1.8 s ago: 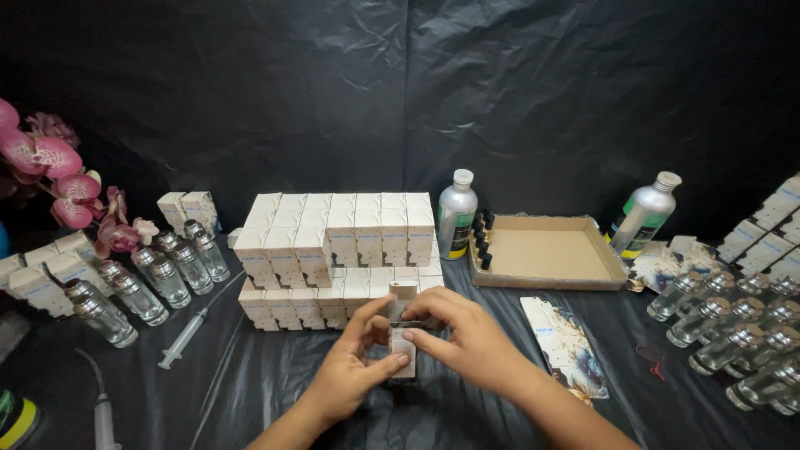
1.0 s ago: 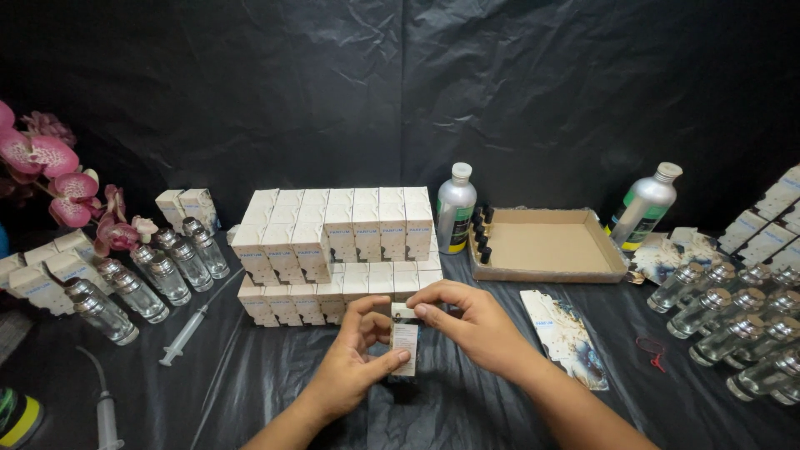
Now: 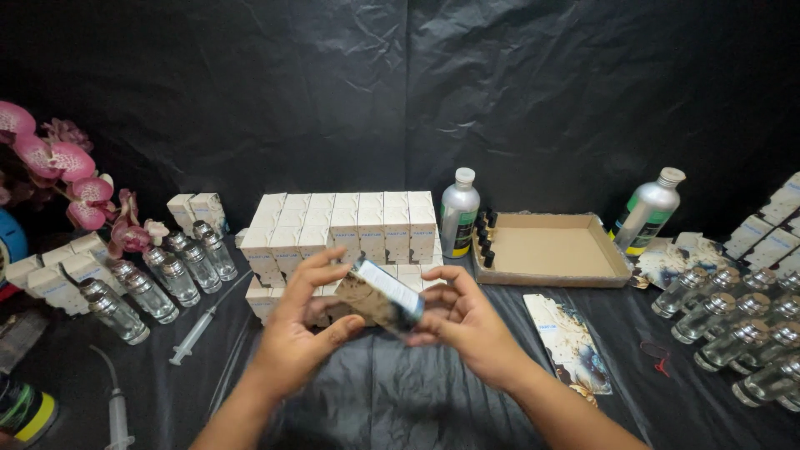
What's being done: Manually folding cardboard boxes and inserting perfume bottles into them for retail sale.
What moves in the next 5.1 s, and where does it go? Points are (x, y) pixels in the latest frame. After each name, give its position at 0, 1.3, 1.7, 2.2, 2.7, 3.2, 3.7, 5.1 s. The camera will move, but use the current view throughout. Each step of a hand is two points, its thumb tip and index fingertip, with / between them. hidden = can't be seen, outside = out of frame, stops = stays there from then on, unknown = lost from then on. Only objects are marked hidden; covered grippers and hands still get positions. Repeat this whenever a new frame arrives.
small printed perfume box: (380, 300) (345, 258) stops
printed folding perfume carton: (566, 344) (566, 344) (566, 344) (566, 344) (567, 348) (563, 344) (445, 331) (405, 316)
left hand: (358, 320)/(351, 272) (349, 261)/(354, 250) (356, 260)/(353, 248) (413, 337)/(399, 345) (409, 361)/(398, 365) (409, 365)/(401, 363) (410, 355)/(413, 327) (410, 351)/(411, 348)
right hand: (419, 319)/(424, 280) (469, 288)/(465, 293) (471, 292)/(468, 296) (550, 314)/(565, 304) (552, 334)/(560, 297) (567, 327)/(556, 294) (457, 307)/(460, 303) (408, 336)/(403, 327)

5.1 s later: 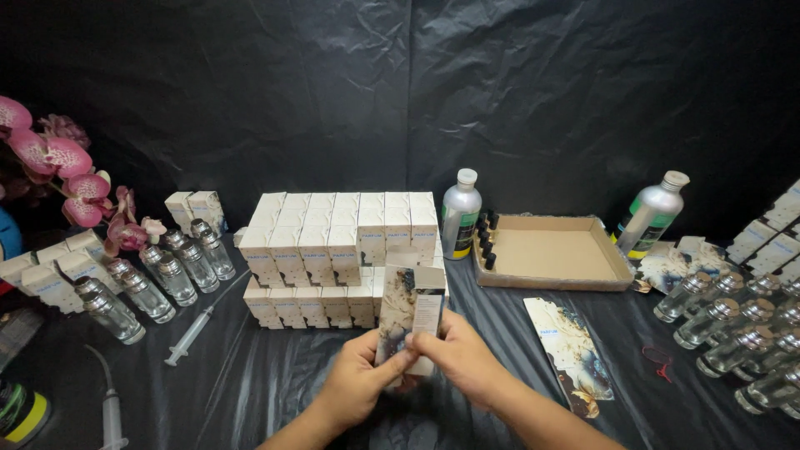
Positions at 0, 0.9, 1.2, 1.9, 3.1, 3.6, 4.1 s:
printed folding perfume carton: (411, 319) (417, 326) (425, 336) (418, 326) (413, 313) (416, 328) (433, 347)
left hand: (413, 353)/(414, 351) (414, 361)/(418, 354) (424, 373)/(417, 377) (415, 359)/(422, 344) (367, 319)/(351, 293) (390, 331)/(381, 337) (400, 341)/(391, 347)
right hand: (411, 338)/(406, 329) (414, 332)/(408, 323) (434, 310)/(444, 308) (414, 342)/(406, 325) (434, 325)/(436, 281) (413, 340)/(405, 302) (418, 339)/(407, 301)

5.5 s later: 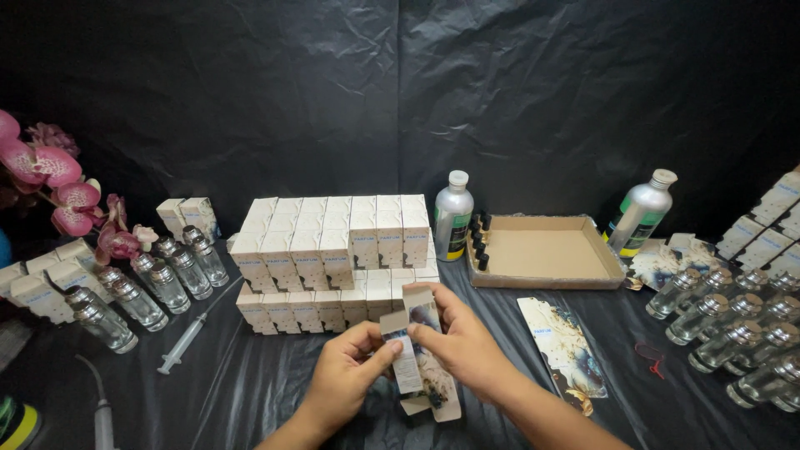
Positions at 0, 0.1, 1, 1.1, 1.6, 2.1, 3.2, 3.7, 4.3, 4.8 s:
printed folding perfume carton: (419, 354) (411, 350) (403, 347) (403, 350) (417, 374) (416, 374) (419, 377) (421, 380) (411, 375) (407, 371)
left hand: (397, 346)/(399, 345) (390, 342)/(384, 324) (393, 352)/(381, 297) (393, 352)/(388, 301) (409, 372)/(412, 339) (408, 372)/(413, 339) (410, 376)/(415, 344) (412, 379)/(419, 344) (404, 370)/(409, 336) (397, 361)/(400, 328)
right hand: (409, 328)/(400, 288) (412, 318)/(412, 282) (402, 333)/(391, 303) (402, 338)/(399, 318) (417, 309)/(410, 308) (424, 308)/(410, 302) (412, 316)/(409, 311) (412, 317)/(412, 312) (419, 313)/(403, 305) (417, 328)/(398, 316)

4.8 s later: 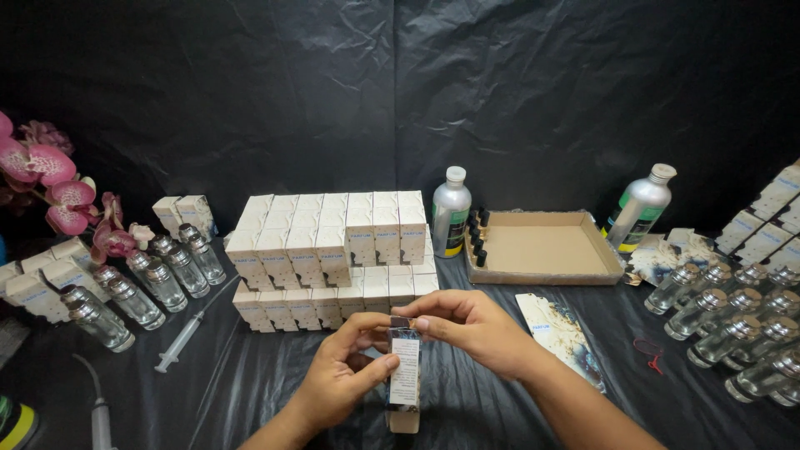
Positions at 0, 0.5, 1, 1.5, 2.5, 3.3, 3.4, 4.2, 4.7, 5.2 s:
printed folding perfume carton: (405, 369) (402, 366) (390, 339) (396, 312) (408, 359) (419, 369) stops
left hand: (394, 359)/(398, 326) (390, 353)/(391, 323) (376, 338)/(368, 296) (375, 342)/(351, 298) (407, 374)/(400, 329) (416, 389)/(413, 343) (416, 391)/(413, 344) (412, 385)/(410, 338) stops
right hand: (415, 325)/(395, 313) (417, 324)/(397, 312) (400, 396)/(397, 286) (424, 320)/(430, 244) (416, 311)/(400, 300) (409, 315)/(412, 312) (412, 313)/(410, 312) (425, 308)/(407, 302) (417, 308)/(406, 303) (416, 311)/(406, 302)

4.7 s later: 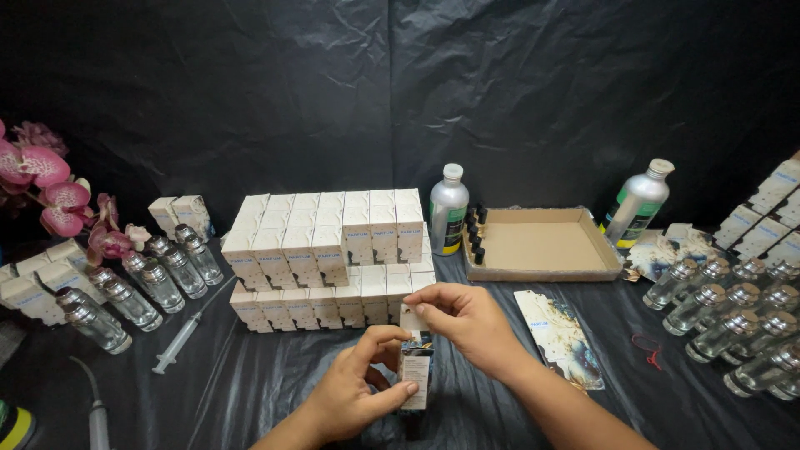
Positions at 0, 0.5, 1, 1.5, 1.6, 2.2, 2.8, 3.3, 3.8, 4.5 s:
printed folding perfume carton: (415, 366) (413, 366) (412, 364) (407, 357) (407, 358) (402, 343) (409, 343) (411, 342) (407, 340) (400, 347)
small black-capped perfume bottle: hidden hidden hidden hidden hidden hidden hidden (488, 225) (520, 214) (400, 311)
left hand: (412, 387)/(409, 339) (411, 384)/(408, 338) (409, 385)/(406, 336) (405, 379)/(415, 322) (406, 378)/(418, 333) (398, 361)/(381, 300) (407, 358)/(391, 297) (409, 358)/(398, 302) (405, 357)/(397, 309) (397, 367)/(393, 322)
right hand: (416, 307)/(404, 303) (414, 310)/(404, 301) (418, 310)/(402, 300) (401, 352)/(390, 282) (402, 351)/(393, 282) (421, 315)/(419, 252) (493, 229)/(489, 211) (487, 219)/(487, 207) (501, 202)/(504, 189) (403, 299)/(402, 281)

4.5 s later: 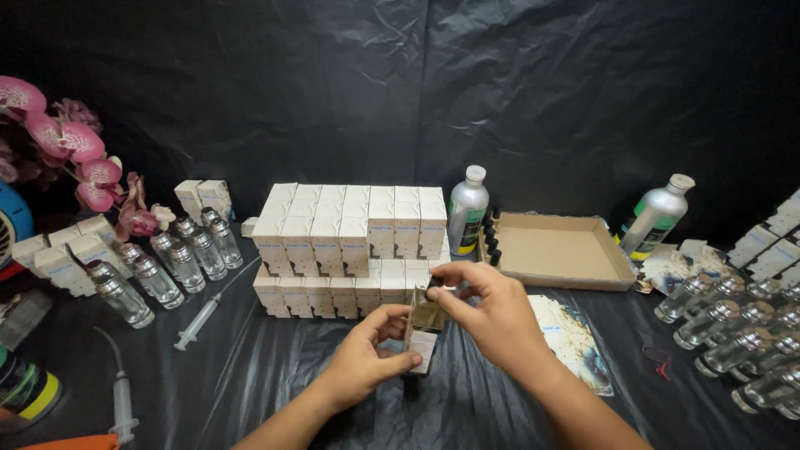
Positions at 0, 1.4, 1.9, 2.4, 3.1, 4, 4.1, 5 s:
printed folding perfume carton: (422, 340) (417, 335) (409, 322) (398, 302) (401, 265) (388, 249) stops
left hand: (419, 359)/(416, 315) (417, 349)/(403, 301) (407, 339)/(396, 282) (391, 317)/(385, 268) (382, 284)/(381, 260) (390, 249)/(392, 235) (391, 251)/(390, 237) (415, 291)/(405, 266)
right hand: (433, 293)/(432, 275) (432, 303)/(420, 298) (417, 344)/(416, 277) (404, 353)/(415, 302) (454, 293)/(425, 274) (497, 319)/(506, 319) (498, 320)/(508, 318) (541, 306)/(555, 308)

